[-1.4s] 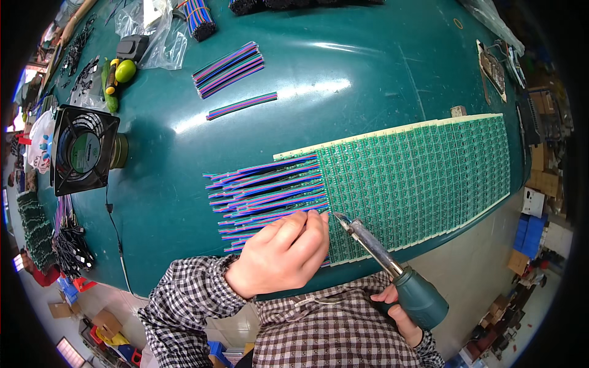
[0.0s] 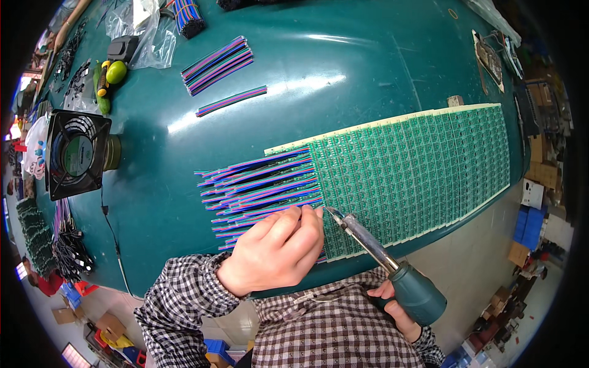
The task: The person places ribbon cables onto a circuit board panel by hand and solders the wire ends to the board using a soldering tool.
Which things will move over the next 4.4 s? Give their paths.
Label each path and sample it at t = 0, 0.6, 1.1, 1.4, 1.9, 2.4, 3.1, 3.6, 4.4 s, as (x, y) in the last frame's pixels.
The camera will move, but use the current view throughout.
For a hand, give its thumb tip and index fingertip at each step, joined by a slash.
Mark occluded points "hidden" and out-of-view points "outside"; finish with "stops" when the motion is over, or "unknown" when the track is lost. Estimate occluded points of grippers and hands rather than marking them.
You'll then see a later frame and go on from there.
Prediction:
teal soldering gun: (408, 282) (407, 281) (414, 281) (417, 278) (426, 269) (430, 270) (438, 263) (440, 253) (434, 273)
multicolored ribbon cable: hidden hidden hidden hidden hidden hidden hidden (267, 114) (315, 211)
left hand: (301, 228)/(317, 214) (301, 228)/(317, 215) (301, 228)/(317, 214) (303, 232)/(324, 211) (300, 234)/(325, 210) (297, 233)/(322, 213) (265, 198)/(285, 177) (252, 117)/(242, 108) (305, 240)/(321, 216)
right hand: (371, 307)/(379, 282) (367, 310)/(376, 286) (374, 308)/(381, 289) (386, 302)/(389, 286) (402, 296)/(394, 274) (410, 296)/(396, 273) (420, 288)/(403, 268) (429, 276)/(414, 251) (416, 298)/(408, 259)

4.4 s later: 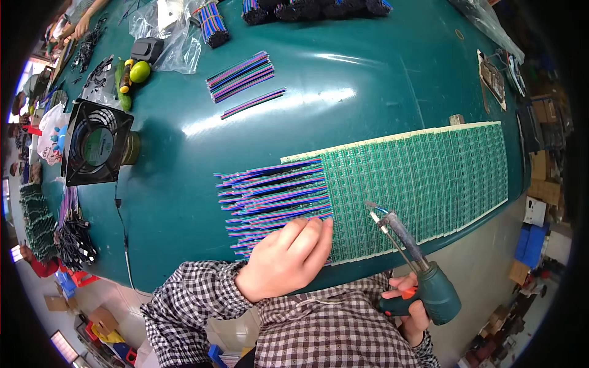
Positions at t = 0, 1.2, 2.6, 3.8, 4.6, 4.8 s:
teal soldering gun: (432, 281) (406, 288) (409, 291) stops
right hand: (413, 303)/(407, 268) (375, 312)/(381, 295) (379, 314)/(383, 299) stops

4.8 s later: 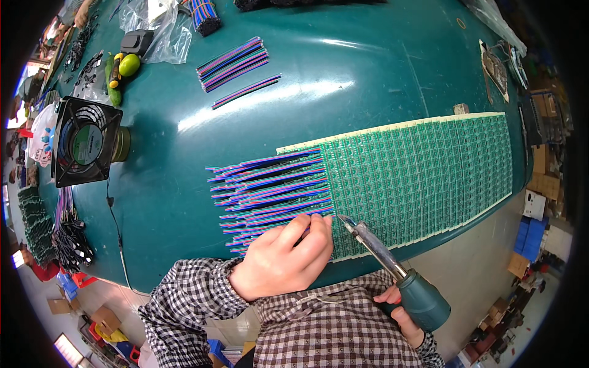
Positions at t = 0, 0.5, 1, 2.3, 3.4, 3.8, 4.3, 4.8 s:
teal soldering gun: (414, 289) (413, 288) (412, 288) (411, 289) (411, 290) (414, 291) (452, 252) (457, 239)
multicolored ribbon cable: (325, 215) (324, 215) (325, 215) (326, 215) (326, 215) (326, 216) (305, 219) (275, 224)
left hand: (312, 234)/(326, 224) (312, 235)/(326, 222) (314, 234)/(326, 222) (308, 242)/(328, 221) (309, 242)/(329, 223) (308, 243)/(329, 223) (307, 248)/(330, 226) (257, 99)/(248, 96)
right hand: (384, 312)/(386, 297) (382, 313)/(385, 296) (381, 313)/(385, 296) (384, 311)/(386, 298) (380, 312)/(385, 297) (382, 315)/(387, 298) (443, 283)/(424, 245) (456, 258)/(437, 228)

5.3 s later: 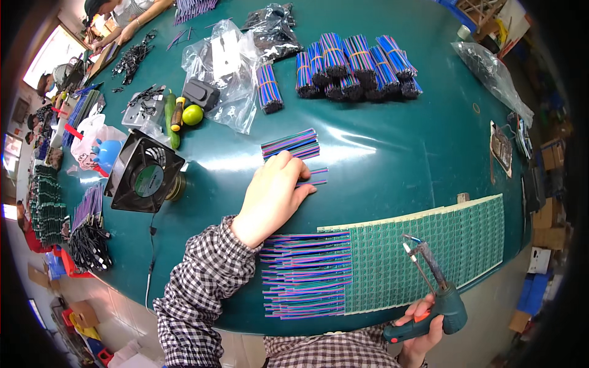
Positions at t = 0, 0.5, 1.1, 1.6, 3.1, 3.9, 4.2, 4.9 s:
teal soldering gun: (447, 299) (448, 307) (440, 318) (427, 331) (427, 333) (405, 344) (435, 326) (415, 302)
multicolored ribbon cable: (311, 183) (321, 201) (345, 281) (345, 281) (345, 281) (343, 281) (358, 311) (370, 328)
left hand: (309, 188)/(302, 182) (308, 211)/(313, 202) (330, 300)/(346, 284) (330, 300)/(346, 285) (330, 299)/(347, 285) (330, 295)/(345, 286) (334, 316)/(354, 308) (347, 332)/(362, 328)
right hand: (442, 314)/(429, 292) (441, 326)/(426, 300) (431, 342)/(418, 314) (411, 350)/(405, 322) (414, 352)/(404, 327) (376, 362)/(385, 345) (406, 346)/(401, 326) (377, 326)/(390, 298)

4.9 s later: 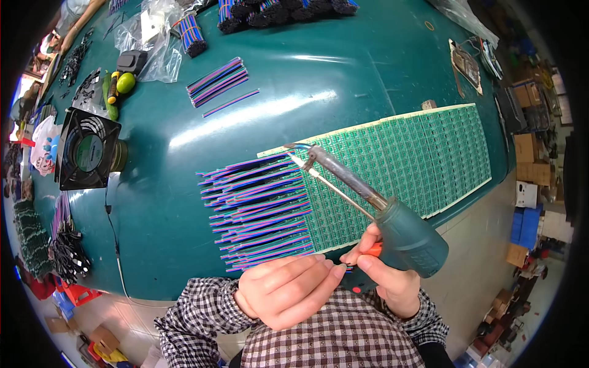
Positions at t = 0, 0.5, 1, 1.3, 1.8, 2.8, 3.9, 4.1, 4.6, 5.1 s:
teal soldering gun: (398, 226) (418, 232) (416, 271) (406, 281) stops
multicolored ribbon cable: (348, 267) (319, 253) (308, 216) stops
left hand: (322, 276)/(337, 268) (298, 267)/(310, 251) (297, 242)/(311, 220) (297, 241)/(311, 218) (296, 242)/(310, 218) (296, 242)/(309, 219) (296, 239)/(309, 223) stops
right hand: (357, 264)/(364, 226) (380, 260)/(384, 231) (395, 296)/(388, 269) (378, 302)/(378, 285) (373, 308)/(378, 287) (367, 310)/(377, 287) (374, 310)/(374, 285) (374, 310)/(376, 286) (374, 311)/(378, 284) (371, 307)/(374, 287)

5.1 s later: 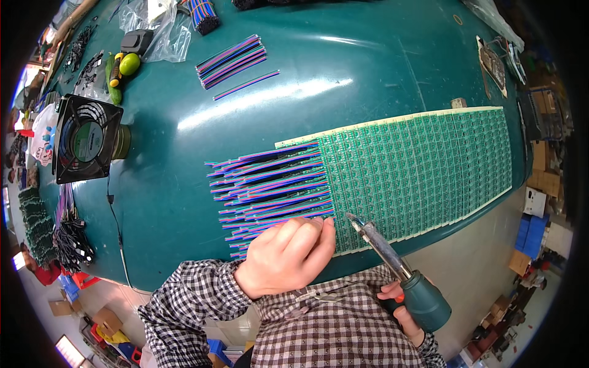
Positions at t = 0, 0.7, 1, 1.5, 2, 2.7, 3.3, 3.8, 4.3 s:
teal soldering gun: (417, 289) (413, 290) (413, 290) (410, 290) (414, 291) (408, 289) (561, 177) (550, 240) (430, 285)
multicolored ribbon cable: (328, 216) (327, 217) (327, 218) (327, 218) (327, 217) (322, 217) (313, 216) (326, 211) (328, 216)
left hand: (315, 234)/(329, 221) (313, 243)/(328, 221) (312, 244)/(328, 222) (313, 242)/(327, 222) (313, 242)/(329, 221) (310, 238)/(324, 221) (302, 235)/(321, 220) (309, 237)/(329, 215) (316, 238)/(331, 221)
right hand: (383, 312)/(387, 290) (377, 311)/(386, 296) (378, 310)/(386, 296) (377, 311)/(386, 294) (380, 312)/(386, 295) (374, 311)/(382, 297) (551, 163)/(547, 152) (545, 244)/(544, 225) (409, 311)/(399, 282)

